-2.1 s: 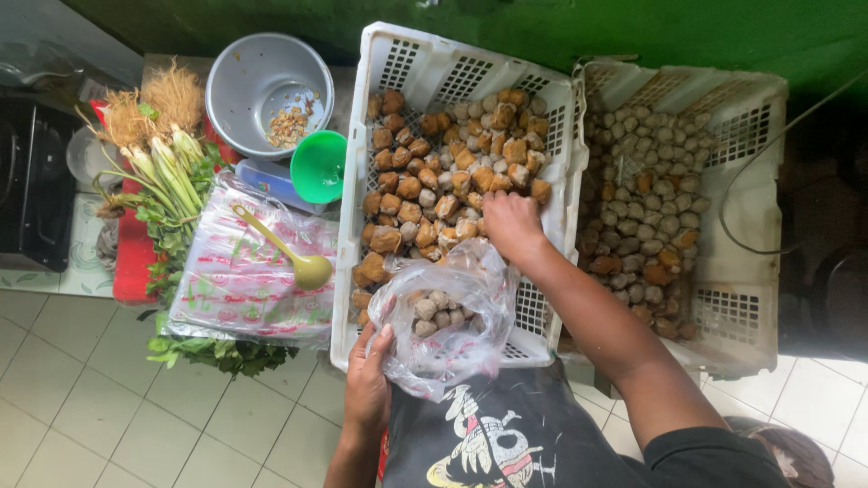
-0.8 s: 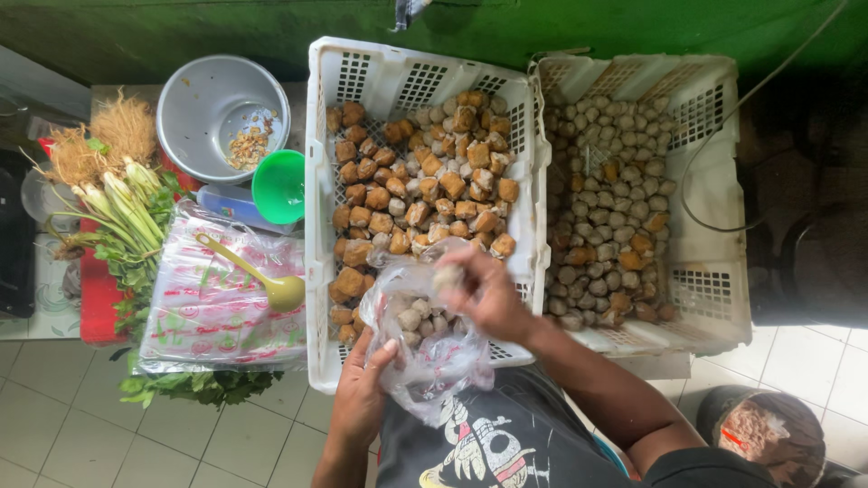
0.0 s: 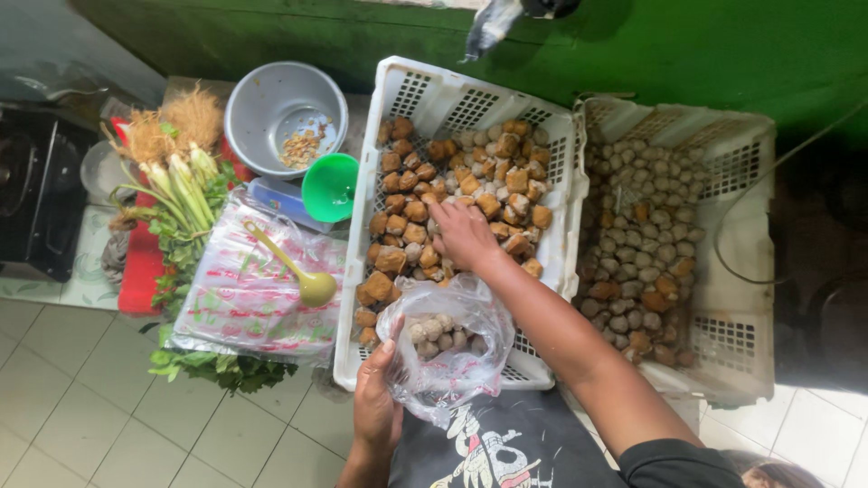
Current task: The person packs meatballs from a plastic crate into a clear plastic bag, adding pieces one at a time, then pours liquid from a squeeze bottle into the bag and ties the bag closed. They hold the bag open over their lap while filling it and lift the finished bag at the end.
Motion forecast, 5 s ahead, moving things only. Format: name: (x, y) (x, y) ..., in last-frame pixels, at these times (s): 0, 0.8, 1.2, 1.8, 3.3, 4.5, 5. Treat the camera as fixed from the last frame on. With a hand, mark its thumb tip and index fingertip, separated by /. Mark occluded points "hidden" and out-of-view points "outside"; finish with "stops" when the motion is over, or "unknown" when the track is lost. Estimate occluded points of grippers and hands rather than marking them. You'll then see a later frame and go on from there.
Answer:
clear plastic bag: (445, 346) (446, 343) (449, 344) (441, 347) (437, 350) (435, 359) (439, 364)
left hand: (385, 346)/(403, 319) (390, 347)/(406, 320) (392, 353)/(410, 326) (384, 350)/(403, 324) (378, 355)/(396, 327) (379, 355)/(388, 332) (404, 375)/(397, 332)
right hand: (434, 237)/(430, 211) (483, 220)/(481, 210) (509, 210)/(505, 196) (473, 245)/(472, 241) (486, 236)/(497, 229) (419, 267)/(399, 245) (426, 355)/(424, 337)

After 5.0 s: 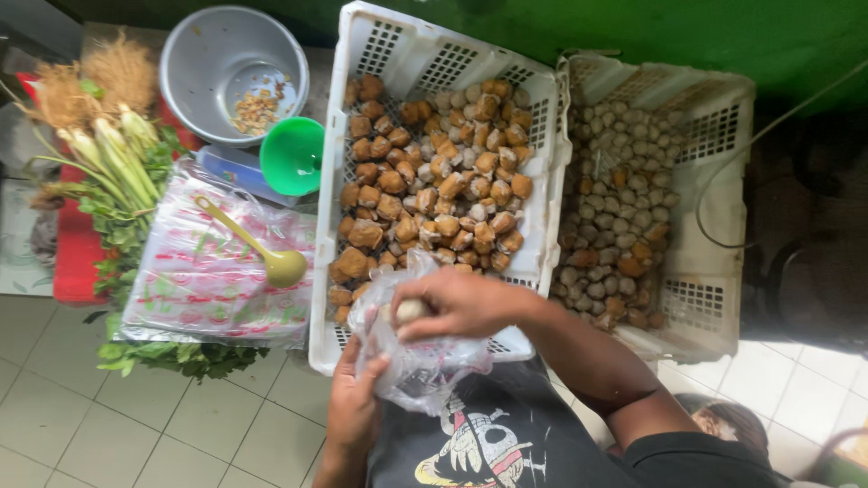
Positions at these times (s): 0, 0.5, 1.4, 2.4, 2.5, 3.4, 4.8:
clear plastic bag: (420, 342) (406, 329) (402, 336) (384, 337) (383, 338) (402, 342) (411, 335)
left hand: (384, 355)/(375, 310) (370, 372)/(346, 328) (377, 405)/(346, 360) (330, 388)/(327, 348) (333, 388)/(321, 344) (322, 368)/(331, 329) (316, 355)/(337, 329)
right hand: (408, 335)/(404, 316) (468, 220)/(468, 213) (483, 211)/(473, 242) (403, 210)/(406, 207) (396, 208)/(400, 204) (421, 187)/(417, 172) (460, 163)/(455, 155)

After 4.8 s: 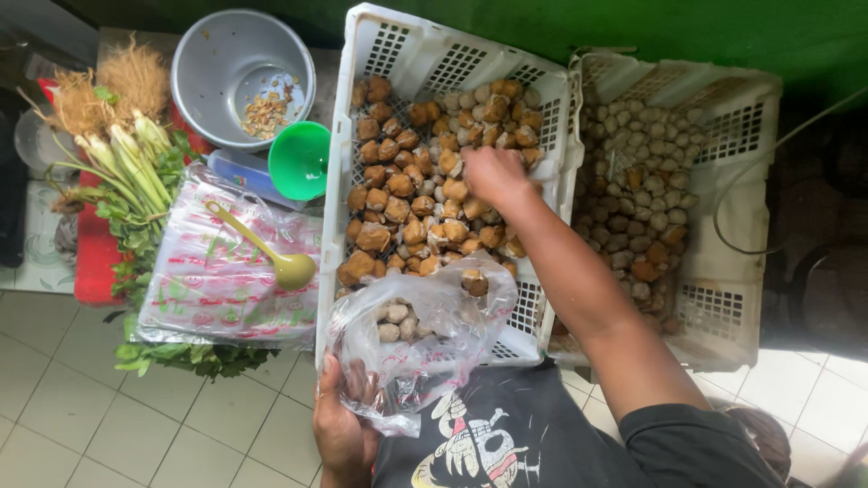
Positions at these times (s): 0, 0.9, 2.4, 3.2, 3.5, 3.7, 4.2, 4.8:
clear plastic bag: (418, 339) (414, 341) (403, 340) (385, 353) (392, 346) stops
left hand: (323, 358)/(345, 332) (333, 368)/(349, 344) (311, 372)/(328, 347) (308, 364)/(326, 336) (296, 364)/(317, 346) (302, 365)/(324, 346) (302, 362)/(320, 335) (293, 362)/(313, 337)
right hand: (470, 164)/(465, 155) (416, 213)/(429, 199) (482, 154)/(482, 146) (395, 314)/(388, 287) (443, 201)/(445, 188) (433, 199)/(435, 190) (423, 199)/(435, 191) (419, 177)/(414, 167)

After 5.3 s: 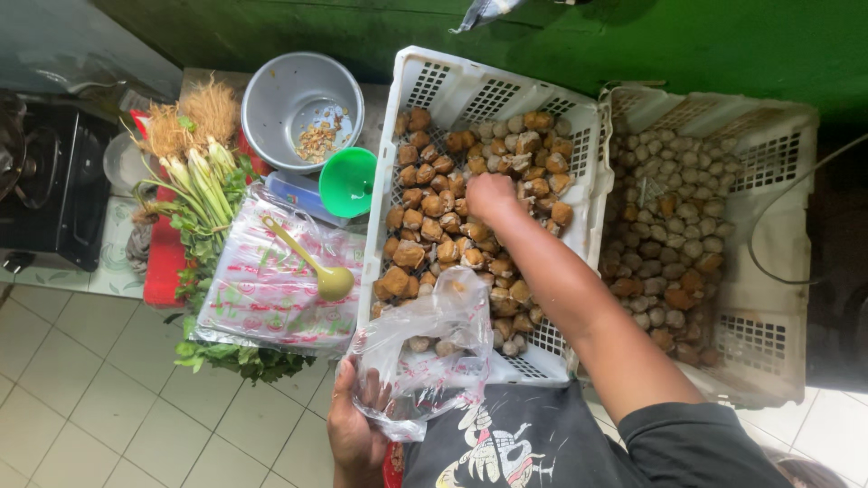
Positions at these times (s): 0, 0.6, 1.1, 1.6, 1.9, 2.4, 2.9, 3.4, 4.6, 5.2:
clear plastic bag: (423, 352) (414, 353) (418, 350) (421, 355) (416, 354) (414, 356) (460, 379) (503, 354) (481, 356) (473, 355)
left hand: (341, 371)/(356, 352) (337, 352)/(353, 327) (340, 372)/(356, 347) (344, 361)/(364, 335) (328, 370)/(349, 344) (330, 375)/(352, 350) (402, 380)/(430, 377) (440, 344)/(464, 318) (413, 361)/(426, 332) (389, 367)/(402, 334)
right hand: (471, 194)/(474, 190) (422, 335)/(403, 308) (497, 214)/(490, 199) (426, 354)/(403, 328) (489, 190)/(487, 183) (474, 225)/(474, 199) (657, 308)/(668, 285) (608, 333)/(619, 327) (611, 342)/(625, 322) (626, 293)/(631, 287)

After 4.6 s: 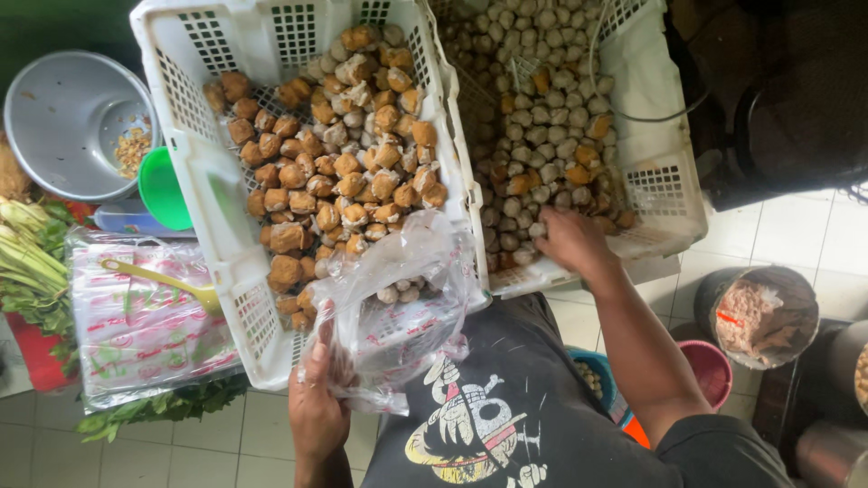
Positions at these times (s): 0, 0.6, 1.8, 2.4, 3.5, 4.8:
grey meatball: hidden hidden (550, 174) (416, 289) hidden hidden
left hand: (318, 346)/(332, 310) (301, 360)/(312, 320) (303, 359)/(307, 318) (366, 352)/(376, 306) (312, 353)/(332, 312) (311, 362)/(331, 320)
right hand: (536, 242)/(545, 216) (522, 191)/(528, 183) (541, 178)/(550, 147) (425, 304)/(412, 276) (391, 317)/(387, 285) (517, 273)/(523, 250)

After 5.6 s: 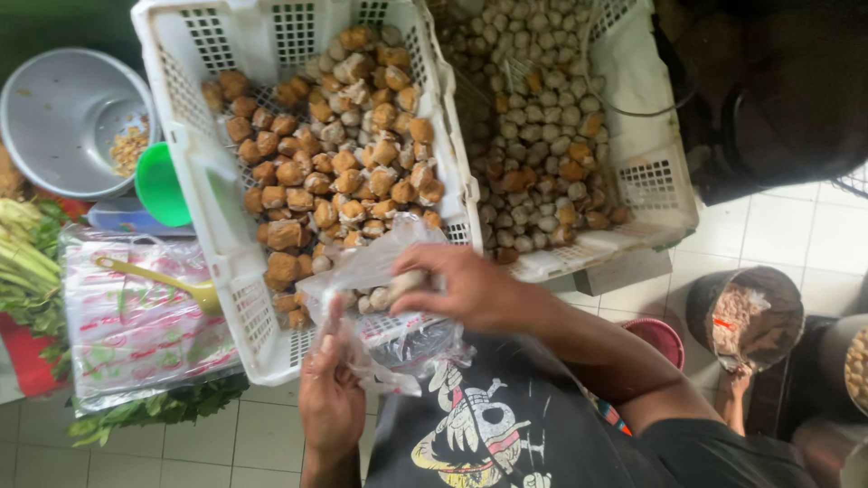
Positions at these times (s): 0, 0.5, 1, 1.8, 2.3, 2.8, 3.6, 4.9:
left hand: (327, 342)/(338, 299) (310, 359)/(323, 318) (294, 359)/(310, 314) (319, 375)/(334, 335) (276, 380)/(293, 341) (310, 378)/(322, 344) (295, 365)/(308, 321) (325, 358)/(331, 318)
right hand: (408, 304)/(409, 270) (508, 233)/(517, 216) (442, 252)/(433, 256) (477, 271)/(471, 268) (488, 252)/(493, 220) (494, 237)/(489, 232) (504, 222)/(521, 187) (493, 224)/(496, 205)

